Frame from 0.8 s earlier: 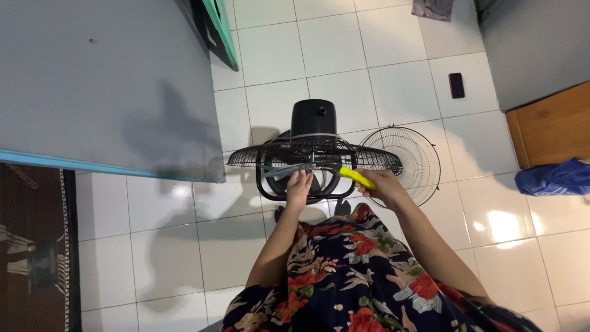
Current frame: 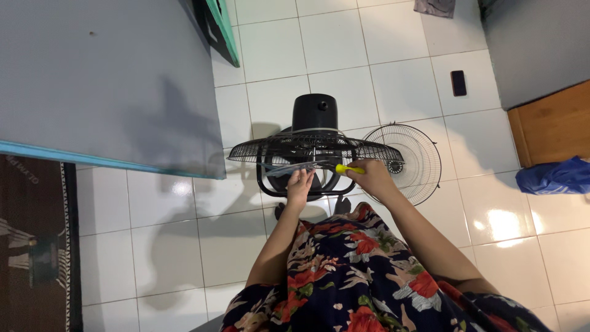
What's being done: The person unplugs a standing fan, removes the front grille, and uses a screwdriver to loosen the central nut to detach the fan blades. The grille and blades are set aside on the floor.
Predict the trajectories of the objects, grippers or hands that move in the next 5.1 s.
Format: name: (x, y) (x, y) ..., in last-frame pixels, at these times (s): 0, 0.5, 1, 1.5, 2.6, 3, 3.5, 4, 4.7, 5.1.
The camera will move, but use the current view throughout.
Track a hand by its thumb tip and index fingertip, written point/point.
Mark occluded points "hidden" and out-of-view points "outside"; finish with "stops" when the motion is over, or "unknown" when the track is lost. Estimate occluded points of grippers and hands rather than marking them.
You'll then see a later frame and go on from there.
yellow-handled screwdriver: (344, 170) (343, 169) (342, 169) (336, 166) (332, 168) (331, 170) (329, 169) (344, 171) (348, 177) (348, 179)
right hand: (347, 172)/(351, 166) (346, 172)/(349, 166) (345, 171)/(349, 165) (338, 171)/(339, 158) (330, 167)/(343, 171) (336, 179)/(331, 168) (338, 176)/(330, 171) (344, 183)/(356, 173) (354, 188)/(361, 179) (354, 190)/(360, 180)

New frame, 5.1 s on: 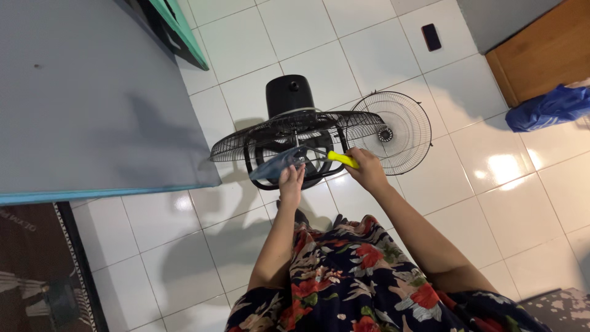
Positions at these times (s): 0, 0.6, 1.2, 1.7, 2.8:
yellow-handled screwdriver: (336, 157) (354, 170) (404, 220) (460, 245) (507, 274)
silver three-blade fan propeller: (299, 160) (307, 180) (358, 190) (404, 206) (474, 231)
left hand: (291, 165)/(296, 163) (302, 186)/(303, 179) (359, 201)/(356, 192) (398, 224)/(401, 206) (464, 230)/(470, 246)
right hand: (344, 166)/(348, 154) (352, 180)/(355, 174) (413, 223)/(406, 222) (474, 252)/(458, 246) (526, 284)/(505, 275)

